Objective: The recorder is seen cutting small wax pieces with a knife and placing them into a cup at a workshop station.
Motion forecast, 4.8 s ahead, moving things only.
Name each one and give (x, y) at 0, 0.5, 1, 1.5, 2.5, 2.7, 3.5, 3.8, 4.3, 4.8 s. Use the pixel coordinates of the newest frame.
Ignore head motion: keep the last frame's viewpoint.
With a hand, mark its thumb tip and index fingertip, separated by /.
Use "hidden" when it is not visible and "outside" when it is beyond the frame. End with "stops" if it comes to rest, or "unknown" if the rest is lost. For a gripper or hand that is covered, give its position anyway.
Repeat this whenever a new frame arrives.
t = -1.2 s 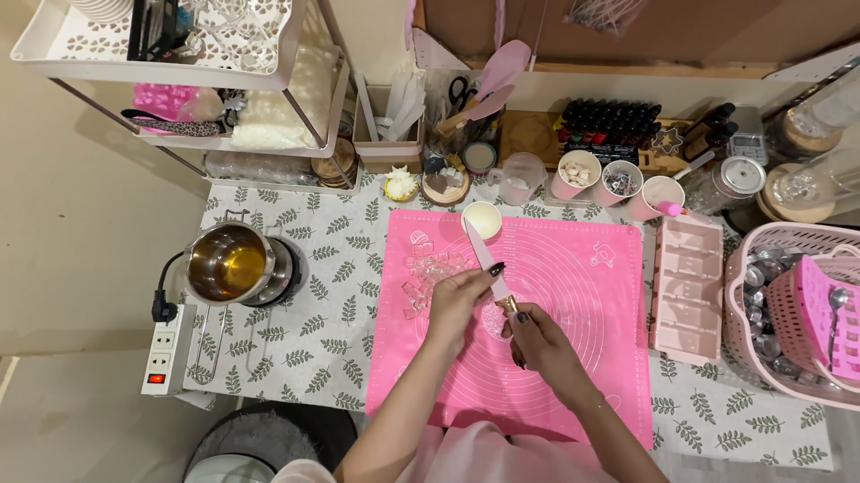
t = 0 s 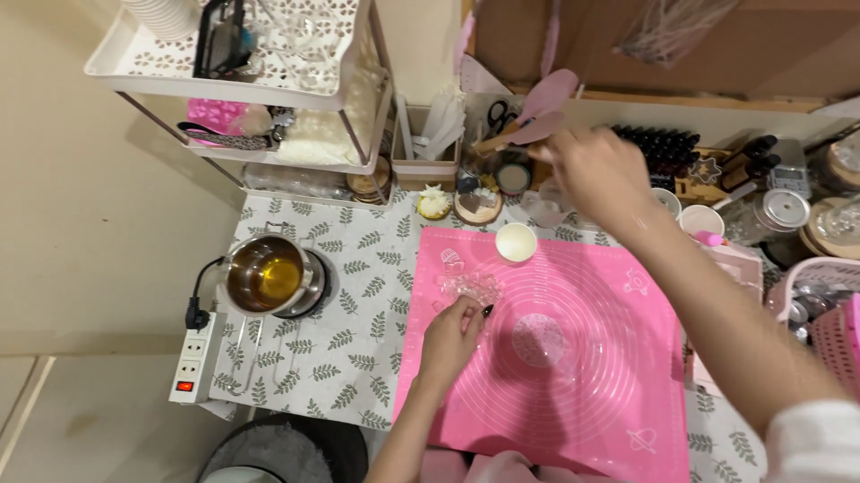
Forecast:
paper cup with white interior: (516, 243) (516, 243) (516, 243) (516, 243) (516, 243) (516, 243) (516, 243) (512, 249) (513, 274) (526, 303)
small clear wax piece: (478, 309) (458, 329) (460, 309) (496, 295) (573, 331) (588, 338) hidden hidden hidden hidden
left hand: (480, 318)/(478, 313) (455, 327)/(459, 332) (461, 310)/(468, 317) (486, 302)/(483, 293) (583, 326)/(570, 287) (550, 310)/(544, 295) (524, 333)/(531, 338) (496, 334)/(491, 317) (520, 291)/(496, 249) (526, 313)/(516, 275)
right hand: (558, 160)/(557, 149) (489, 126)/(490, 112) (499, 151)/(493, 143) (509, 303)/(506, 294) (604, 336)/(570, 316) (607, 339)/(597, 327) (565, 298)/(560, 294) (523, 254)/(525, 238) (535, 273)/(528, 256) (514, 308)/(528, 291)

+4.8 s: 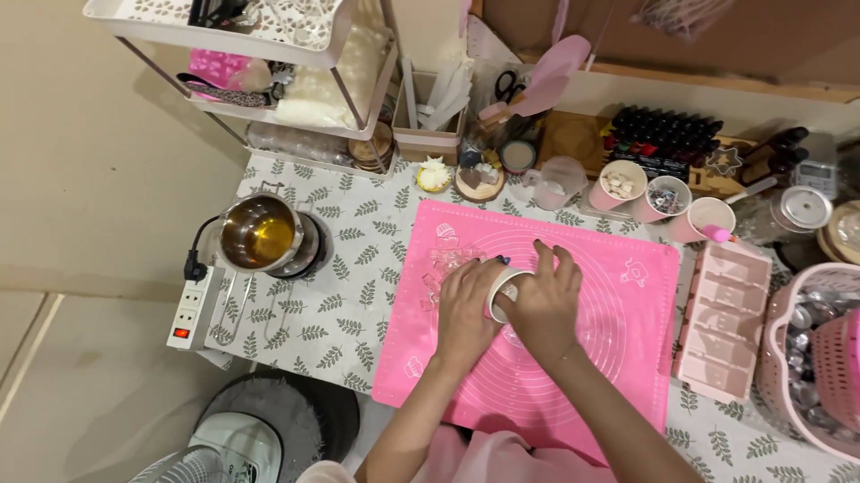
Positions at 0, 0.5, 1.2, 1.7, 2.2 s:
paper cup with white interior: (508, 295) (514, 286) (524, 289) (525, 290) (518, 291)
left hand: (509, 305)/(500, 266) (521, 306)/(502, 261) (532, 304)/(513, 261) (530, 302)/(515, 261) (516, 309)/(512, 263)
right hand: (498, 299)/(515, 282) (512, 286)/(518, 277) (523, 302)/(524, 305) (523, 306)/(524, 288) (508, 328)/(522, 299)

